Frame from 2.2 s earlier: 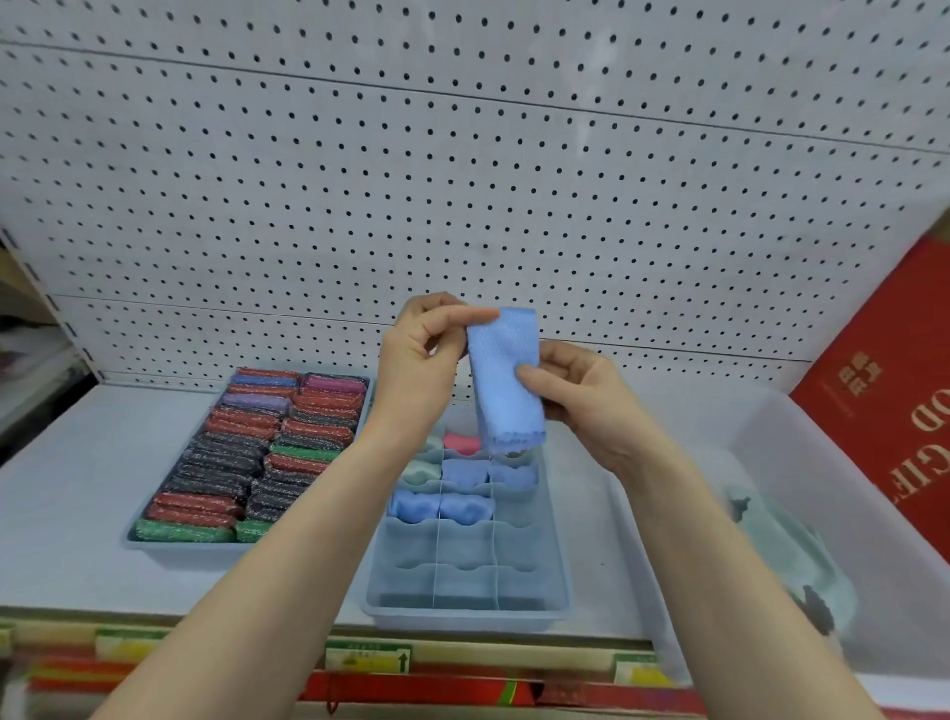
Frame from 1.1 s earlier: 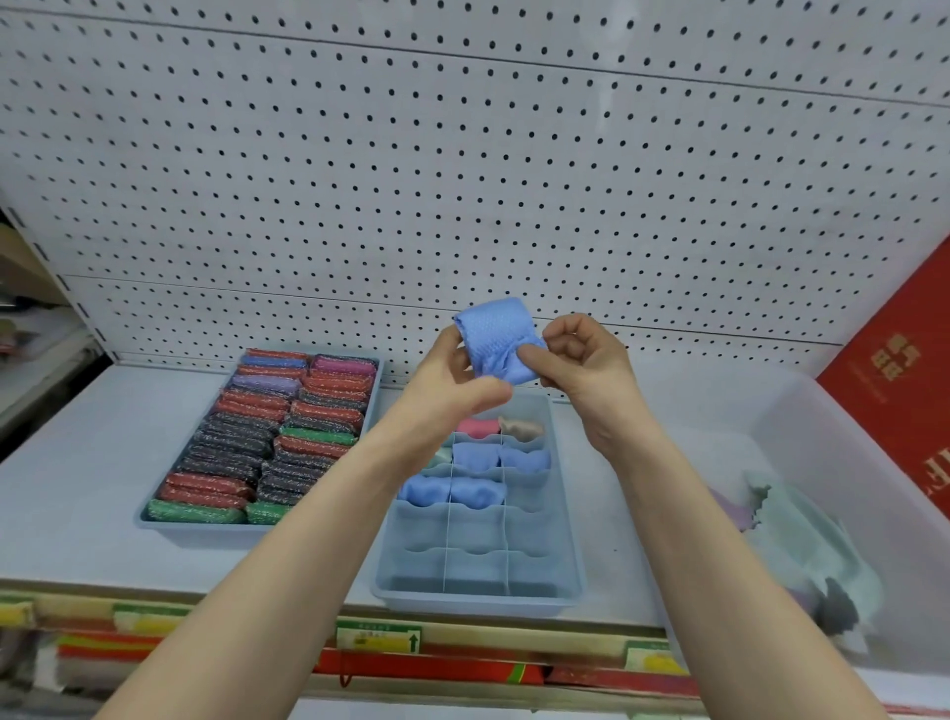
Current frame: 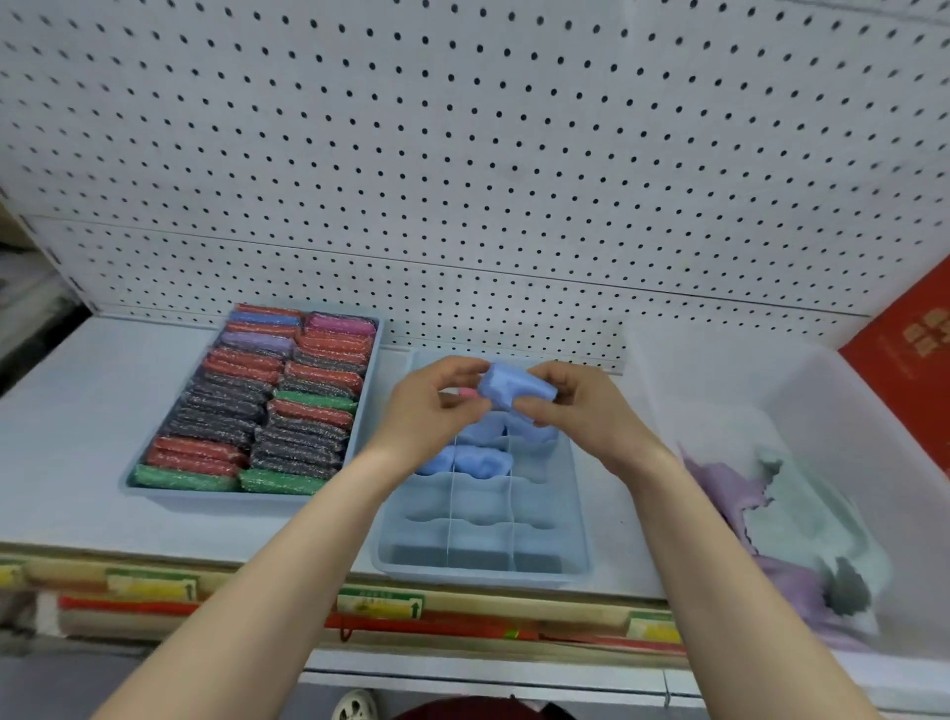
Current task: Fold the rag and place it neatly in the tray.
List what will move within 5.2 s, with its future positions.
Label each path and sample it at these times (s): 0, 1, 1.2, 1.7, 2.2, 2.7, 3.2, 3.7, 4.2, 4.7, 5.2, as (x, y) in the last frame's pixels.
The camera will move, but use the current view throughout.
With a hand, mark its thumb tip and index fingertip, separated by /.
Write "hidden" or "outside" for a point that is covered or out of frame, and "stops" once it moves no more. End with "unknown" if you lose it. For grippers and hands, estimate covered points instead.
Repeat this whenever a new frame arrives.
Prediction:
blue rag: (515, 387) (512, 457) (512, 456) hidden hidden hidden (555, 482) stops
purple rag: (724, 491) (724, 491) (724, 491) (724, 491) (876, 425) (838, 378) (802, 396) (720, 378) (646, 372) (624, 414) (611, 419)
left hand: (481, 405)/(489, 371) (481, 455)/(494, 443) (481, 452)/(496, 439) (591, 437)/(606, 417) (830, 416)/(799, 367) (780, 279)/(763, 286) (538, 268)/(539, 279) (574, 343)/(560, 339) (564, 266)/(583, 277) (570, 323)/(606, 267) (590, 311)/(584, 308)
right hand: (519, 409)/(520, 401) (543, 494)/(540, 476) (548, 500)/(536, 481) (734, 491)/(737, 478) (868, 345)/(857, 341) (871, 276)/(855, 270) (891, 257)/(886, 254) (796, 249)/(808, 257) (693, 265)/(682, 307) (658, 274)/(628, 330) (662, 335)/(649, 336)

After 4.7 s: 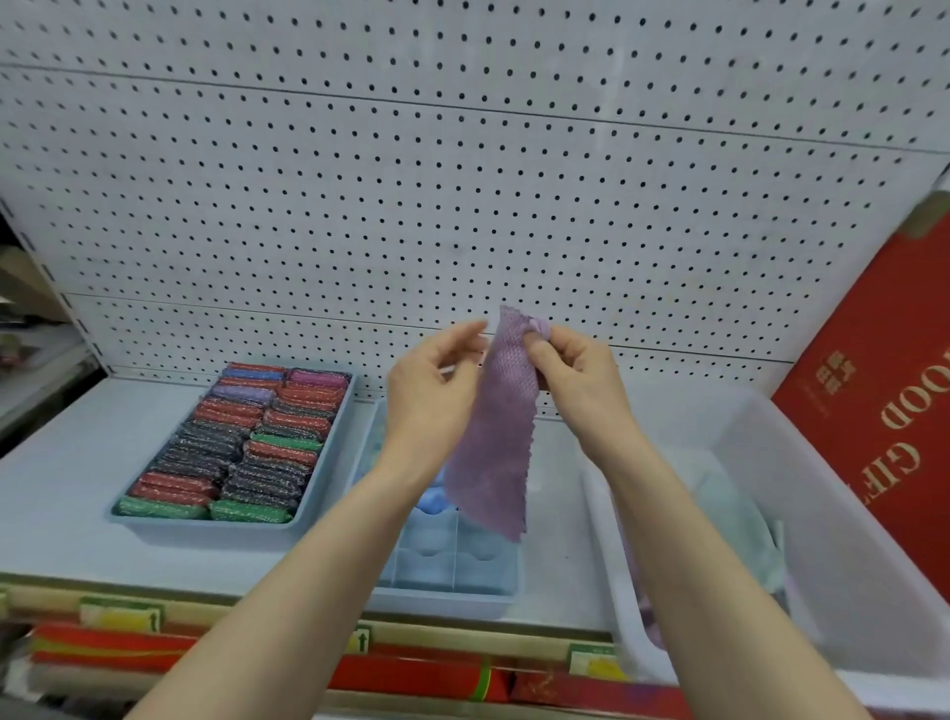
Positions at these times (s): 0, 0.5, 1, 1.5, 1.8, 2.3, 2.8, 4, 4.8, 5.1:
purple rag: (499, 423) (492, 429) (498, 416) (487, 398) (478, 389) (512, 449) (481, 393) (450, 407) (386, 498) (390, 478)
left hand: (469, 357)/(490, 313) (484, 348)/(483, 346) (465, 332)/(476, 327) (496, 341)/(507, 313) (456, 310)/(473, 292) (493, 415)/(491, 397) (451, 358)/(480, 349) (448, 432)/(461, 392) (388, 500)/(388, 474) (352, 502)/(354, 469)
right hand: (523, 316)/(522, 364) (539, 364)/(534, 367) (551, 333)/(559, 340) (511, 314)/(499, 329) (513, 383)/(507, 353) (515, 387)/(509, 380) (526, 357)/(510, 331) (476, 417)/(500, 391) (434, 500)/(412, 483) (417, 492)/(419, 482)

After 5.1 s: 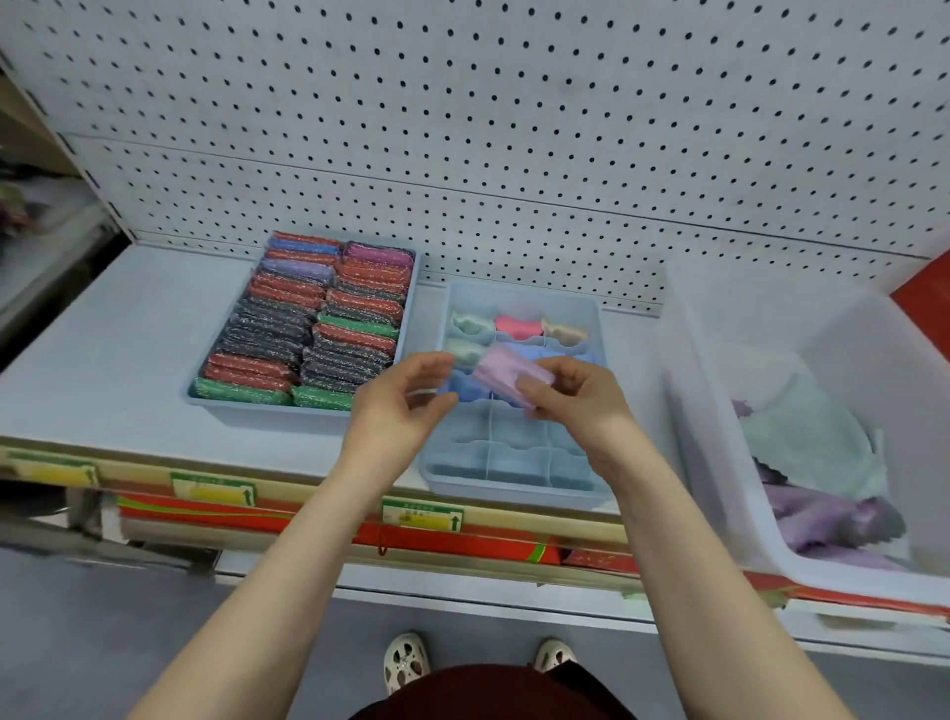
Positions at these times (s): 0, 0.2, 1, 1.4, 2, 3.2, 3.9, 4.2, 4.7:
purple rag: (512, 374) (547, 350) (447, 418) (439, 420) (445, 425) hidden (496, 429) stops
mint green rag: (813, 438) (813, 438) (813, 438) (813, 438) (813, 438) (782, 269) (687, 298) (653, 293) (622, 346)
left hand: (453, 395)/(454, 361) (428, 408)/(435, 375) (425, 420)/(431, 397) (420, 416)/(427, 392) (424, 419)/(428, 398) (910, 220)/(902, 218) (701, 149)/(697, 155) (588, 161)/(601, 174) (663, 227)/(687, 233)
right hand: (521, 387)/(523, 377) (552, 376)/(559, 360) (474, 420)/(474, 412) (449, 428)/(468, 425) (463, 420)/(482, 428) outside/(920, 239) (861, 190)/(841, 207) (835, 233)/(837, 245) (698, 275)/(698, 271)

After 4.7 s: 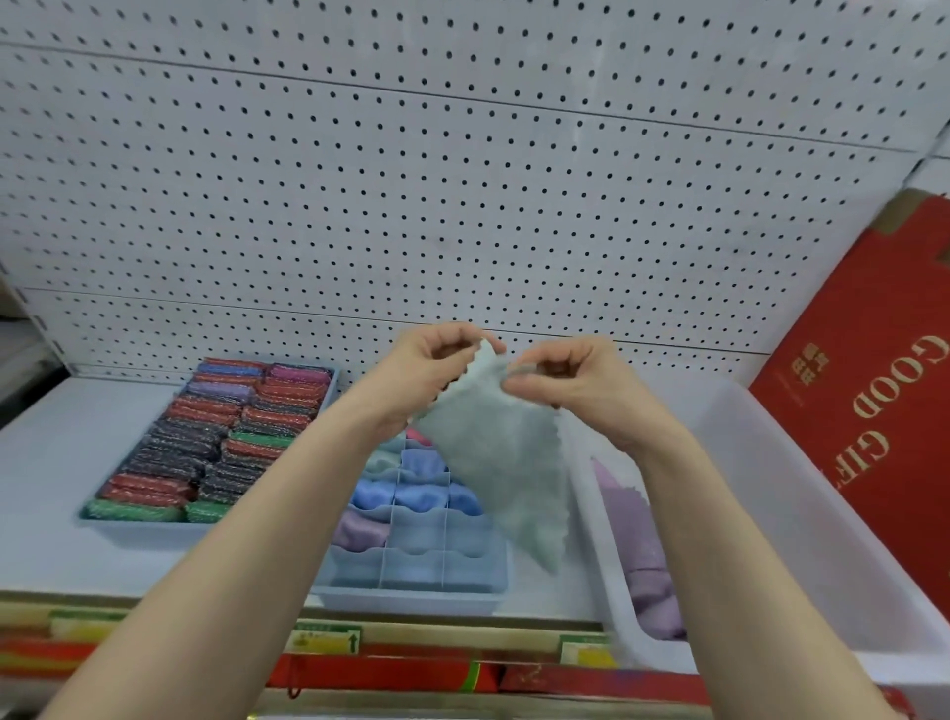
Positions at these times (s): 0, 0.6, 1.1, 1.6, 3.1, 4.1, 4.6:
mint green rag: (508, 445) (509, 444) (512, 392) (491, 375) (485, 412) (477, 416) (456, 383)
left hand: (486, 349)/(503, 353) (491, 383)/(502, 323) (463, 328)/(471, 329) (476, 323)/(489, 314) (449, 367)/(482, 362) (469, 414)/(463, 394) (455, 421)/(462, 379)
right hand: (506, 386)/(508, 383) (508, 362)/(527, 365) (563, 320)/(574, 325) (515, 305)/(522, 320) (514, 368)/(488, 341) (515, 413)/(504, 402) (476, 402)/(470, 409)

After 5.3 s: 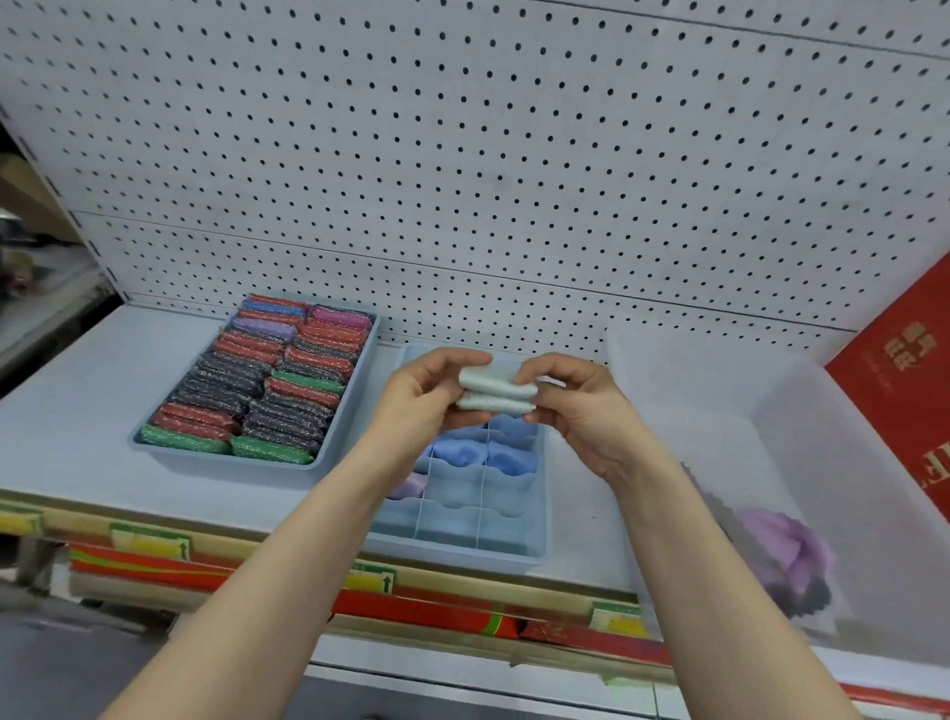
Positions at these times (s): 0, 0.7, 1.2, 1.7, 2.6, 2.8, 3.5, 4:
mint green rag: (496, 390) (466, 460) (444, 484) (440, 487) hidden hidden hidden (452, 492)
purple rag: (687, 556) (687, 556) (687, 556) (687, 556) (717, 511) (747, 479) (864, 421) (739, 374)
left hand: (463, 375)/(488, 364) (414, 461)/(422, 433) (414, 473)/(417, 473) (416, 470)/(406, 478) (631, 418)/(641, 396) (682, 396)/(684, 338) (793, 318)/(778, 302) (545, 309)/(552, 302)
right hand: (521, 394)/(513, 382) (476, 472)/(475, 458) (455, 492)/(457, 476) (444, 486)/(448, 473) (694, 451)/(716, 460) (751, 391)/(774, 422) (832, 270)/(812, 273) (818, 240)/(816, 252)

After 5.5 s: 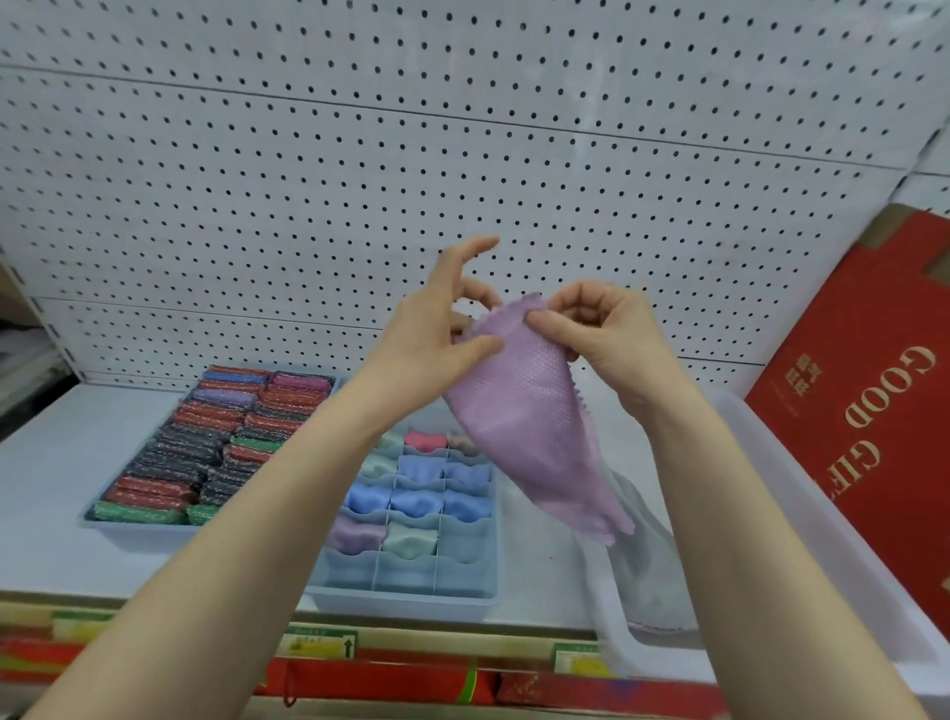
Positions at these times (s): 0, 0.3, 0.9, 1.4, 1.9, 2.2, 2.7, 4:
purple rag: (527, 416) (487, 331) (467, 438) (448, 409) (449, 415) (442, 417) (471, 412) (431, 381)
left hand: (503, 341)/(501, 245) (454, 247)/(447, 214) (422, 321)/(427, 313) (461, 320)/(448, 337) (452, 334)/(448, 292) (423, 294)/(435, 294) (455, 392)/(459, 381) (439, 401)/(430, 369)
right hand: (530, 321)/(544, 320) (548, 248)/(555, 247) (502, 328)/(515, 325) (479, 318)/(484, 342) (506, 347)/(501, 328) (468, 398)/(455, 391) (499, 388)/(477, 372) (470, 392)/(454, 400)

